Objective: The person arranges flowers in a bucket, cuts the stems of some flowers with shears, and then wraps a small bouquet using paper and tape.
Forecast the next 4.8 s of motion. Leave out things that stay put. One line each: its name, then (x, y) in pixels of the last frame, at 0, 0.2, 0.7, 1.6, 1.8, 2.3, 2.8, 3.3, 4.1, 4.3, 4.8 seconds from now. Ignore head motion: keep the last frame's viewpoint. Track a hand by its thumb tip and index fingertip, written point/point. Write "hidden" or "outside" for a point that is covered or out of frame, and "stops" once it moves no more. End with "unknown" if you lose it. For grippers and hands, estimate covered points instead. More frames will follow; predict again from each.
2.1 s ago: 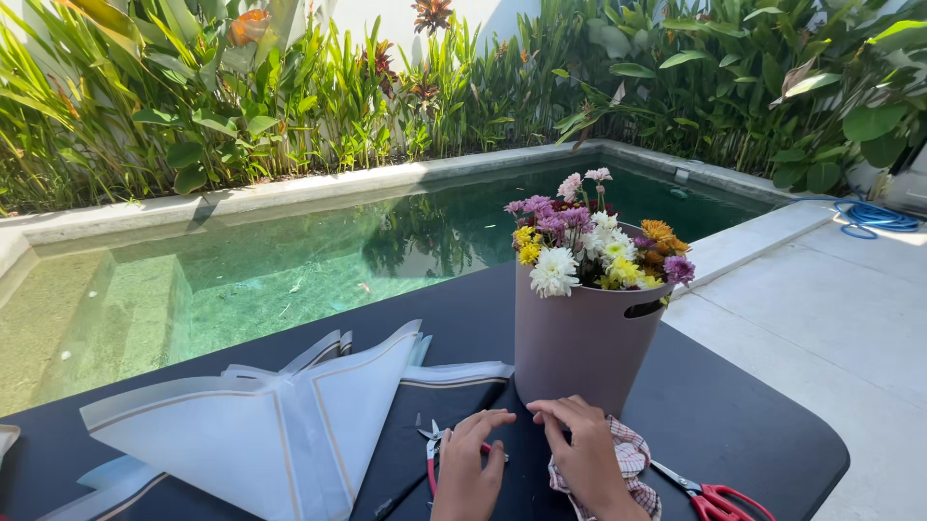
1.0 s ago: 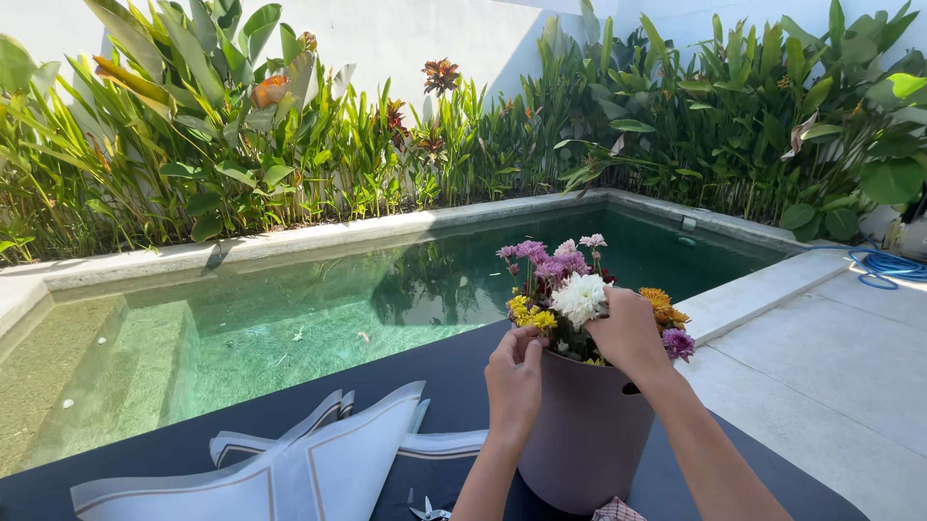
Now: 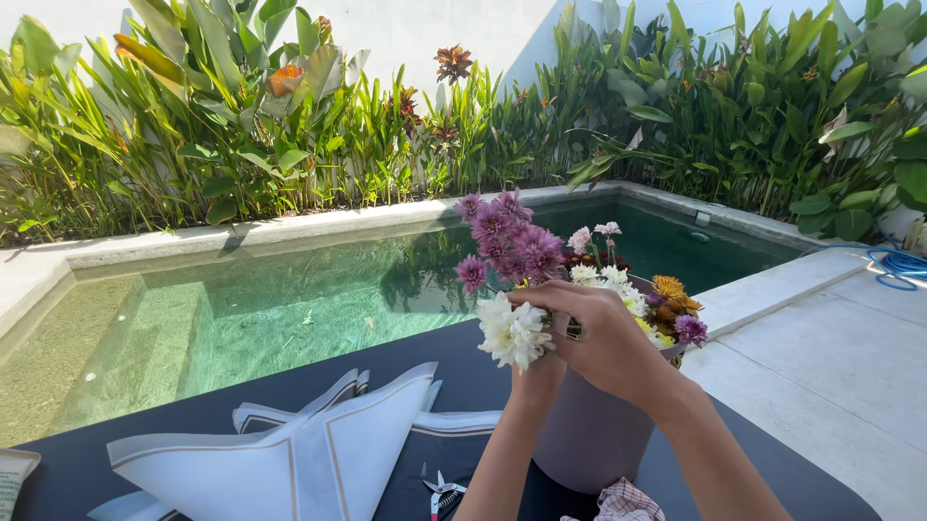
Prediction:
purple chrysanthemum stem: (524, 268) (493, 280) (433, 310) (403, 455) (425, 422) (463, 392) (543, 356) (527, 352) (488, 358) (495, 358) (470, 397)
white chrysanthemum stem: (513, 330) (501, 361) (437, 421) outside outside outside (457, 453) (516, 360) (587, 249) (617, 251) (607, 292)
left hand: (540, 330)/(537, 300) (512, 335)/(518, 302) (512, 314)/(504, 291) (473, 506)/(469, 449) (489, 517)/(485, 462) (563, 446)/(584, 448) (635, 456)/(621, 419) (637, 437)/(650, 449) (577, 419)/(581, 398) (576, 420)/(581, 401) (563, 452)/(562, 436)
right hand: (537, 328)/(510, 296) (525, 344)/(503, 308) (555, 325)/(531, 285) (540, 494)/(527, 479) (543, 488)/(531, 489) (608, 471)/(566, 448) (655, 433)/(627, 444) (657, 393)/(637, 369) (598, 345)/(601, 360) (593, 335)/(612, 360) (603, 338)/(628, 332)

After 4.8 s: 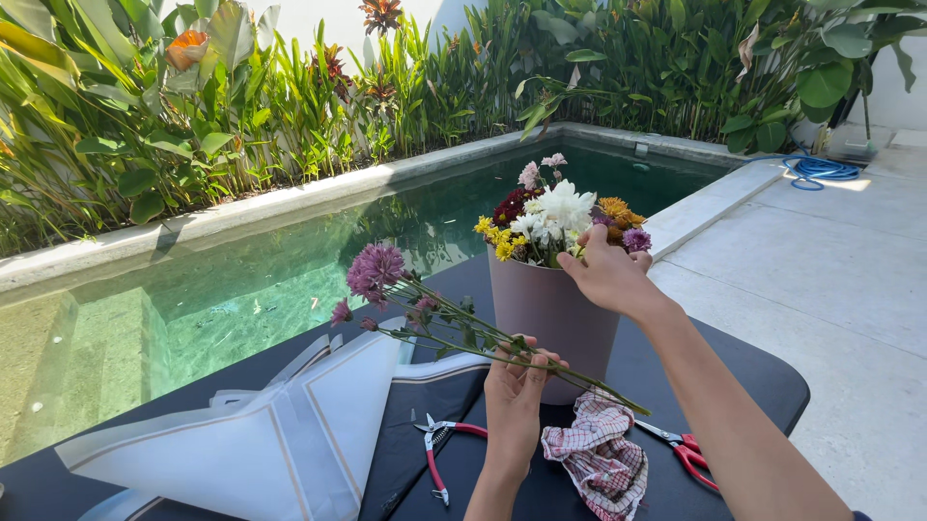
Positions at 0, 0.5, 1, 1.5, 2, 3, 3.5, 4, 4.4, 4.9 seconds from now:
purple chrysanthemum stem: (452, 321) (440, 357) (580, 434) (632, 502) (612, 507) (579, 494) (447, 444) (299, 462) (246, 493) (468, 464)
white chrysanthemum stem: (562, 211) (540, 225) stops
red-handled pruning shears: (439, 439) (439, 439) (439, 439) (439, 439) (439, 439) (439, 439) (439, 439) (439, 439) (435, 452) outside
left hand: (541, 354)/(538, 343) (531, 399)/(529, 389) (677, 514)/(686, 501) outside outside outside (527, 452)/(529, 441) (376, 444)/(378, 438) (327, 460)/(330, 455) (526, 474)/(533, 465)
right hand: (564, 254)/(584, 246) (577, 294)/(582, 263) outside outside outside outside (678, 467)/(692, 436) (463, 446)/(467, 422) (439, 479)/(462, 427) outside

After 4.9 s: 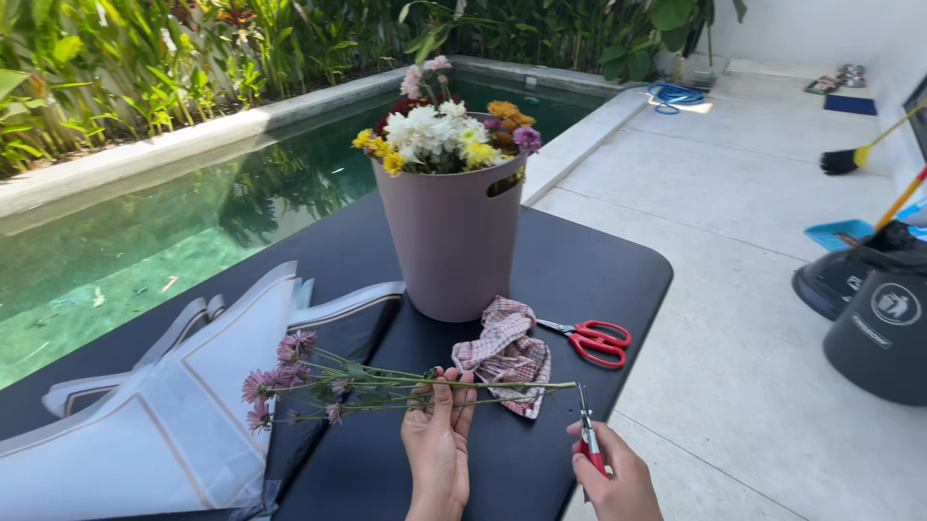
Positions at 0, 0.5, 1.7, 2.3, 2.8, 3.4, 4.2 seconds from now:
purple chrysanthemum stem: (377, 386) (486, 386) (497, 391) (491, 391) (284, 431) (171, 481) (323, 372)
red and white checkered cloth: (504, 355) (504, 355) (504, 355) (504, 355) (504, 355) (504, 355) (496, 452)
red-handled pruning shears: (589, 437) (702, 491) (727, 497) (733, 499) (515, 447) (350, 480) (350, 480)
left hand: (437, 383)/(444, 374) (553, 401)/(556, 394) (565, 408)/(565, 399) (561, 407)/(563, 400) (367, 403)/(366, 394) (263, 428)/(262, 421) (409, 412)/(426, 400)
right hand: (578, 453)/(566, 439) (677, 502)/(666, 489) (690, 513)/(676, 501) (682, 502)/(685, 519) (491, 426)/(516, 412) (434, 388)/(448, 358) (589, 442)/(569, 440)

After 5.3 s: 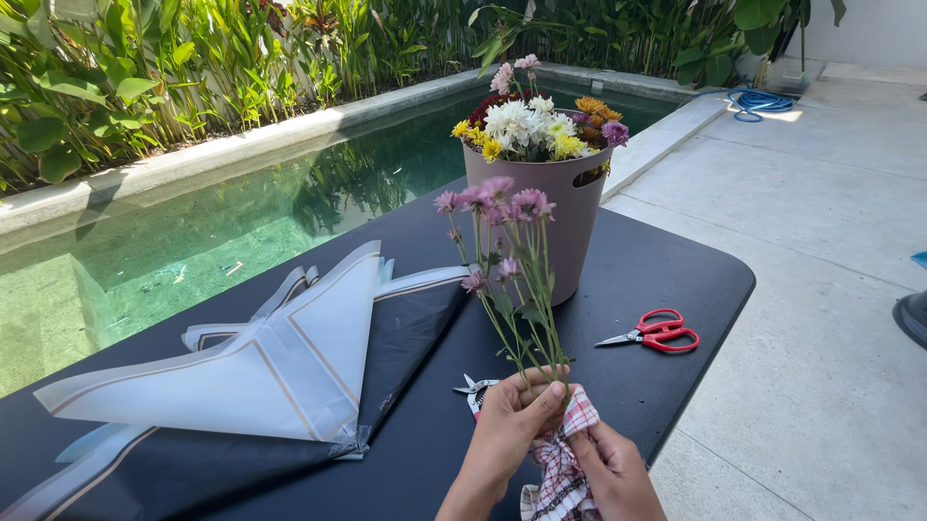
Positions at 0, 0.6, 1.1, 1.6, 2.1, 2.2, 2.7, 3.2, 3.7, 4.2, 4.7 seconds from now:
purple chrysanthemum stem: (521, 289) (524, 292) (436, 296) (448, 296) (512, 286) (501, 278) (436, 288) (471, 304) (479, 298) (430, 300) (439, 306)
red and white checkered cloth: (562, 463) (550, 465) (545, 455) (601, 466) (554, 466) (553, 465) (556, 480) (583, 455) (559, 467) (556, 468) (541, 489)
left hand: (560, 384)/(562, 376) (551, 379)/(562, 377) (478, 352)/(490, 343) (497, 351)/(513, 342) (543, 373)/(561, 374) (532, 368)/(549, 368) (483, 355)/(499, 347) (508, 362)/(526, 360) (515, 364)/(531, 365) (474, 352)/(490, 345) (469, 349)/(486, 341)
right hand: (570, 428)/(564, 390) (562, 430)/(555, 401) (558, 471)/(545, 449) (635, 439)/(598, 401) (550, 434)/(530, 433) (549, 441)/(533, 450) (550, 470)/(540, 476) (591, 413)/(582, 399) (550, 456)/(539, 456) (566, 449)/(538, 444) (542, 485)/(525, 472)

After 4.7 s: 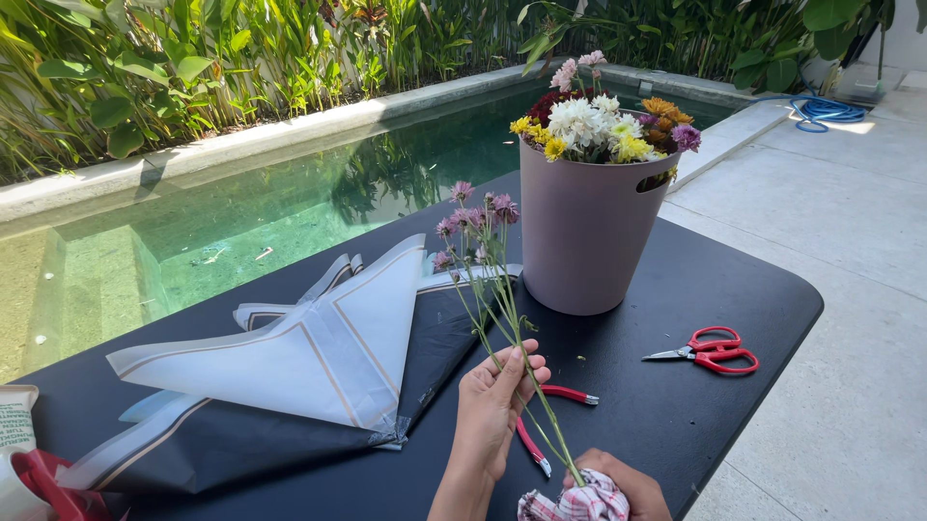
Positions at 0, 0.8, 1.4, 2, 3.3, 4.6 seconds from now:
purple chrysanthemum stem: (492, 304) (343, 294) (316, 253) (309, 303) (315, 315) (315, 315)
red and white checkered cloth: (582, 499) (558, 335) (558, 335) hidden (572, 328) (503, 356)
red-handled scissors: (710, 352) (710, 352) (710, 352) (710, 352) (710, 352) (519, 344)
left hand: (517, 350)/(533, 343) (372, 350)/(386, 347) (342, 388)/(339, 372) (348, 383)/(342, 375) (546, 375)/(564, 360) (413, 393)/(384, 367)
right hand: (586, 496)/(565, 480) (420, 410)/(411, 408) (346, 362)/(349, 359) (349, 377)/(358, 380) (594, 346)/(582, 341) (520, 349)/(523, 342)

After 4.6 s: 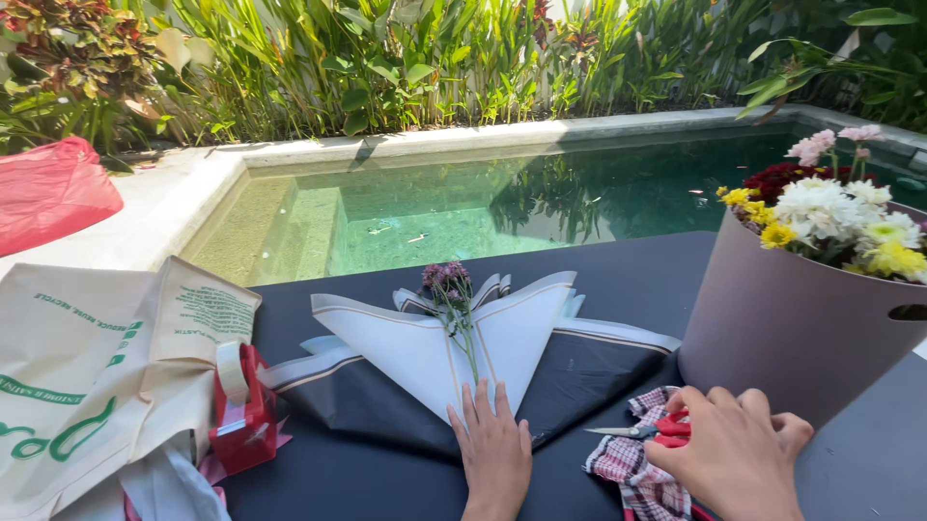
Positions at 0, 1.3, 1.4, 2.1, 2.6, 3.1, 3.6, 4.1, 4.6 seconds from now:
red and white checkered cloth: (637, 463) (637, 463) (637, 463) (637, 463) (637, 463) (655, 435) (754, 470) (711, 443) hidden
red-handled scissors: (663, 431) (423, 378) (431, 381) stops
left hand: (526, 426)/(507, 389) (425, 416)/(387, 387) (432, 416)/(409, 382) (473, 420)/(466, 392) (488, 426)/(476, 392) (475, 415)/(479, 393) (488, 430)/(501, 412) (398, 438)/(411, 417) (334, 434)/(343, 410)
right hand: (662, 438)/(668, 430) (442, 397)/(440, 376) (473, 389)/(467, 373) (474, 398)/(472, 394) (492, 401)/(488, 386) (602, 422)/(613, 394) (720, 455)/(686, 456) (479, 388)/(477, 368) (393, 395)/(383, 387)

